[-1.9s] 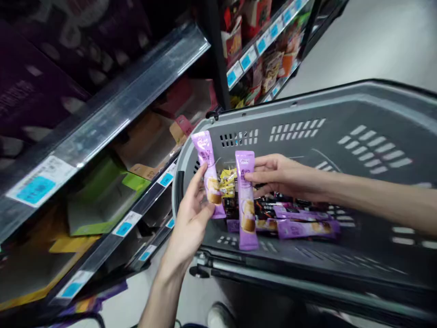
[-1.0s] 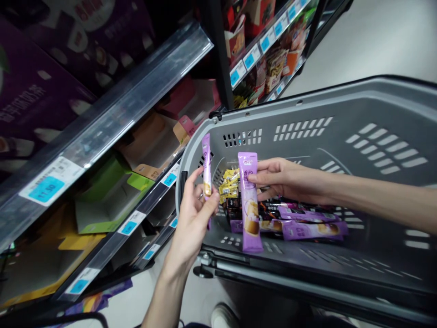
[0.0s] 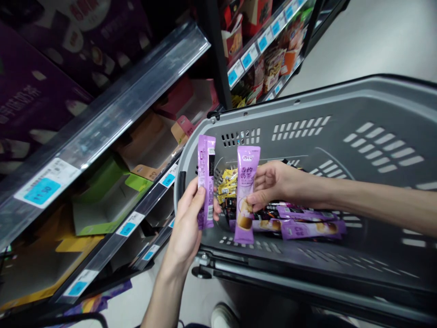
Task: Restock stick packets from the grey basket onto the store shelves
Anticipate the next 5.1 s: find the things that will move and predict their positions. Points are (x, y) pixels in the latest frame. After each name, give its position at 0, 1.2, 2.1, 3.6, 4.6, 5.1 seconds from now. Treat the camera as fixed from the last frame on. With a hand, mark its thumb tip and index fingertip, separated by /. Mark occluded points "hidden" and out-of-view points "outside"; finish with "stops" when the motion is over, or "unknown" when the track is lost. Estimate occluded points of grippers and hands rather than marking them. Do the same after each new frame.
purple milk tea stick packet: (206, 181) (229, 183) (232, 184) (234, 183) (237, 182) (238, 189)
purple milk tea stick packet: (246, 194) (258, 193) (255, 193) (251, 190) stops
left hand: (207, 186)/(214, 183) (222, 202)/(230, 178) (224, 198)/(222, 181) (222, 197)/(225, 181) (214, 191)/(227, 183) (224, 204)/(235, 191)
right hand: (247, 203)/(242, 197) (249, 217)/(252, 199) (239, 191)/(243, 199) (245, 188)/(238, 189) (247, 177)/(240, 186) (253, 187)/(246, 190)

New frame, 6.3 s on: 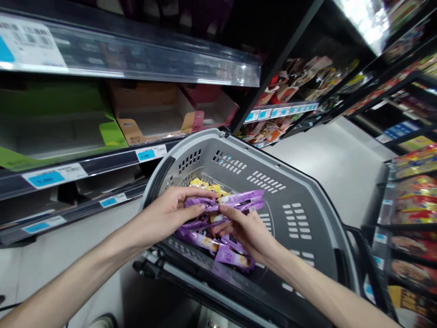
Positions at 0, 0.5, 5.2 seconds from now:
left hand: (211, 206)/(221, 194) (212, 204)/(220, 191) (201, 250)/(211, 233)

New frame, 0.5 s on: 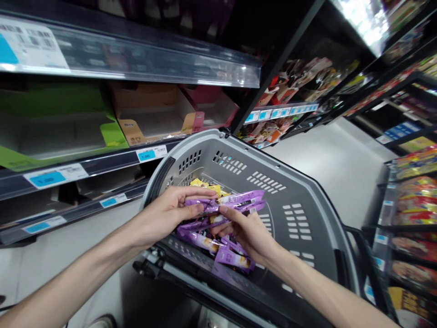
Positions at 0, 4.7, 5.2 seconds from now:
left hand: (212, 205)/(220, 191) (201, 250)/(211, 234) (194, 220)/(210, 212)

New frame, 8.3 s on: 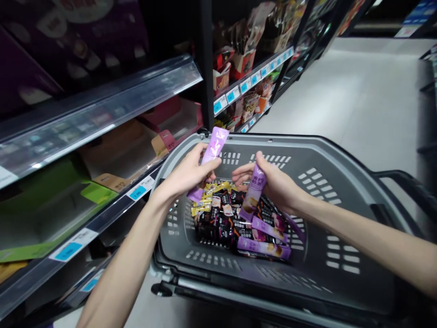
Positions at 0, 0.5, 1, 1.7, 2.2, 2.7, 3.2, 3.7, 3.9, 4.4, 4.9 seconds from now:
purple milk tea stick packet: (209, 162) (240, 185) (219, 168) (231, 174) (233, 185) (234, 188) stops
purple milk tea stick packet: (253, 193) (269, 187) (267, 180) (255, 184) (256, 193) (250, 189) stops
left hand: (222, 162)/(219, 154) (253, 216)/(249, 196) (243, 160)/(233, 164) (238, 161)/(242, 162) (241, 163)/(240, 176) (245, 169)/(241, 179) stops
right hand: (257, 148)/(236, 175) (291, 133)/(258, 148) (261, 152)/(250, 167) (253, 163)/(250, 165) (252, 168)/(250, 173) (252, 167)/(258, 182) (251, 168)/(258, 180) stops

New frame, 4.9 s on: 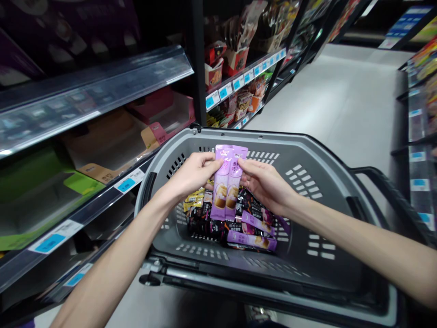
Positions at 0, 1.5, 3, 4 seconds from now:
purple milk tea stick packet: (221, 182) (227, 164) (244, 165) (239, 166)
purple milk tea stick packet: (234, 183) (252, 200) (253, 197) (252, 202)
left hand: (231, 161)/(226, 171) (228, 143)/(233, 146) (228, 168)/(240, 167) (223, 167)/(236, 166)
right hand: (237, 160)/(243, 171) (225, 190)/(228, 180) (235, 169)/(245, 178) (236, 171)/(248, 181)

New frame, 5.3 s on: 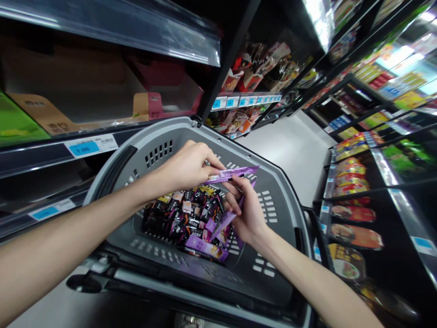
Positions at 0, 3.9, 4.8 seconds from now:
purple milk tea stick packet: (230, 213) hidden (238, 190)

